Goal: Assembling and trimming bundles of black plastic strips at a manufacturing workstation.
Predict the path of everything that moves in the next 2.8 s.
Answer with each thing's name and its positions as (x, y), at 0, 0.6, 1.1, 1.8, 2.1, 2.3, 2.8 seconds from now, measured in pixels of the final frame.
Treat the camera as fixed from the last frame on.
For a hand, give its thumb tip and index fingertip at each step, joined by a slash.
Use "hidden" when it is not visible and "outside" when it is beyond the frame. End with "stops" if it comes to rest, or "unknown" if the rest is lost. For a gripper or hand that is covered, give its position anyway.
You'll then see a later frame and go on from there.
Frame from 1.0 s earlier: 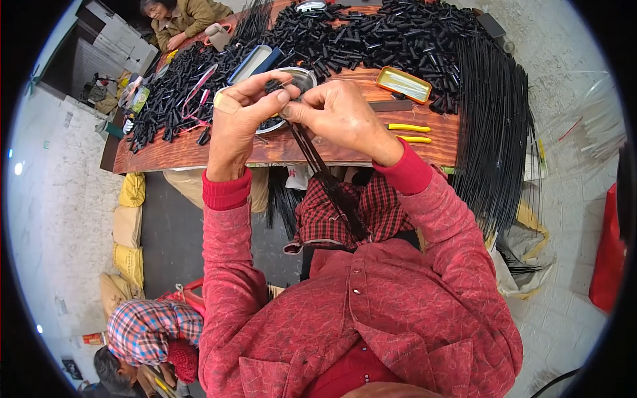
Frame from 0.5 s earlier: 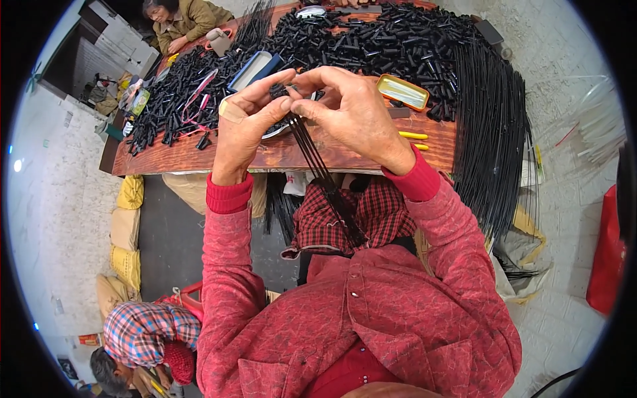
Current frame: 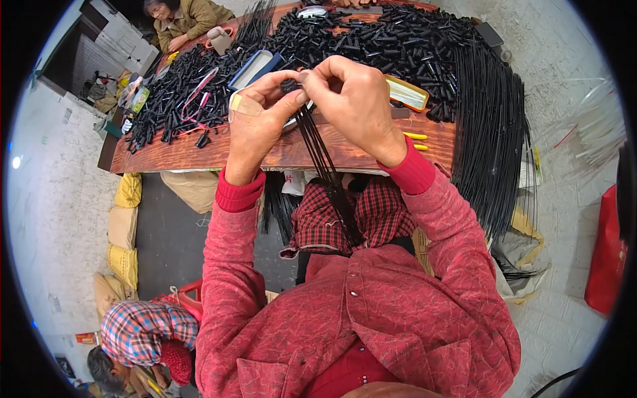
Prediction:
bundle of black umbrella ribs: (323, 164) (326, 169) (318, 169) (311, 173) stops
yellow-handled cutting pliers: (414, 140) (414, 140) (391, 141) (359, 123) (349, 107) (349, 104) (355, 124)
left hand: (304, 93)/(304, 78) (306, 95)/(308, 79) (264, 87)/(283, 72) (274, 95)/(296, 72) (277, 100)/(300, 87) (280, 103)/(299, 89) (287, 106)/(307, 88)
right hand: (312, 78)/(317, 77) (320, 84)/(321, 80) (391, 145)/(395, 132) (353, 128)/(363, 148) (339, 124)/(360, 122) (342, 123)/(360, 112) (341, 125)/(374, 152)

